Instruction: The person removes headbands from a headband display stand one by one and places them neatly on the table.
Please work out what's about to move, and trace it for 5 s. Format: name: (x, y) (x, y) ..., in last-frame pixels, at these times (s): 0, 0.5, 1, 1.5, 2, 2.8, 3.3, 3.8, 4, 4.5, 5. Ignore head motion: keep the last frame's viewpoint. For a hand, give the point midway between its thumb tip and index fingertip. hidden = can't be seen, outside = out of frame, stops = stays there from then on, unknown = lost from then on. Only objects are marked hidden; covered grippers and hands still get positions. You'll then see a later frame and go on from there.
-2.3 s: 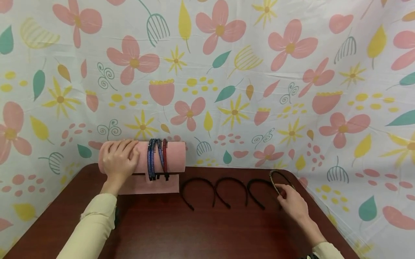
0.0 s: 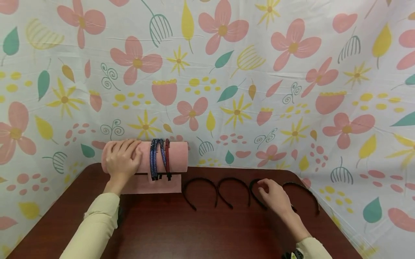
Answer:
red toothed headband: (167, 156) (167, 156) (167, 156) (167, 156) (167, 156) (167, 156) (167, 156) (168, 155) (171, 154) (181, 153) (191, 154)
right hand: (266, 187) (249, 183) (233, 180) (217, 176) (201, 173) (178, 169) (175, 165) (176, 165) (178, 164) (185, 164) (193, 165)

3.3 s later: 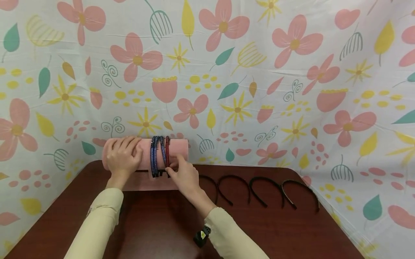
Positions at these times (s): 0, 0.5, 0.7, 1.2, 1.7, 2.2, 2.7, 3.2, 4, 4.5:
red toothed headband: (168, 153) (169, 152) (172, 151) (181, 151) (192, 151) (201, 155) (207, 163) (211, 179) (211, 208) (210, 221)
right hand: (176, 162) (177, 162) (178, 162) (185, 161) (193, 163) (203, 167) (208, 177) (213, 194) (213, 225) (208, 239)

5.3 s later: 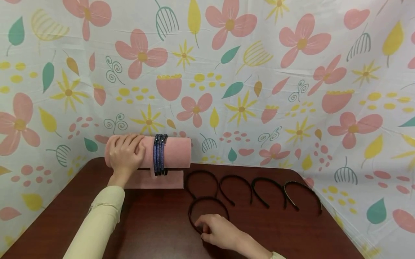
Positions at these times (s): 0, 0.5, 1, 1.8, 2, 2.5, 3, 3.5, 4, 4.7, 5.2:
blue toothed headband: (162, 153) (162, 153) (162, 153) (162, 153) (162, 153) (162, 154) (163, 153) (168, 152) (177, 152) (201, 149) (211, 158)
right hand: (205, 231) (200, 216) (190, 198) (177, 175) (174, 170) (169, 165) (171, 164) (178, 163) (187, 165) (202, 166) (212, 177)

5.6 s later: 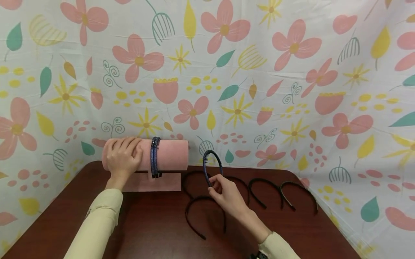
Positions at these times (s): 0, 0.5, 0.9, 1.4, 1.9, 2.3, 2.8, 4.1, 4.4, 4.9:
blue toothed headband: (213, 168) (220, 174) (226, 181) (235, 192) (244, 203) (247, 215) (245, 216) stops
right hand: (215, 186) (221, 193) (227, 198) (237, 211) (247, 223) (250, 234) (243, 233) (234, 217) (226, 210) (214, 201)

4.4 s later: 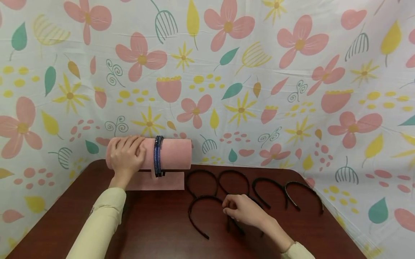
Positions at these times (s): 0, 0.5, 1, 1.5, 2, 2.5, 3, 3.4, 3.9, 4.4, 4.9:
blue toothed headband: (159, 156) (159, 156) (159, 156) (159, 156) (159, 156) (159, 156) (159, 156) (159, 155) (167, 153) (174, 152) (186, 152)
right hand: (230, 210) (218, 201) (208, 193) (196, 187) (183, 180) (174, 174) (168, 171) (165, 167) (176, 165) (183, 164) (195, 165)

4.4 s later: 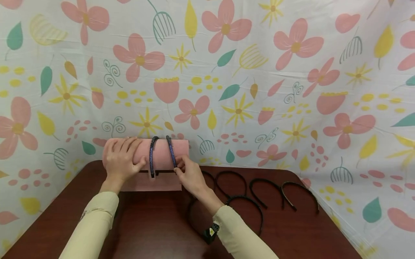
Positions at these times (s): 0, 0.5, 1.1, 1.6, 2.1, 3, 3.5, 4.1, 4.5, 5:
blue toothed headband: (172, 153) (183, 153) (204, 155) (222, 164) (234, 172) (258, 187) (270, 194) (277, 205) (282, 218) (285, 222)
right hand: (181, 165) (192, 165) (207, 170) (224, 177) (236, 187) (259, 198) (270, 205) (279, 217) (282, 230) (281, 234)

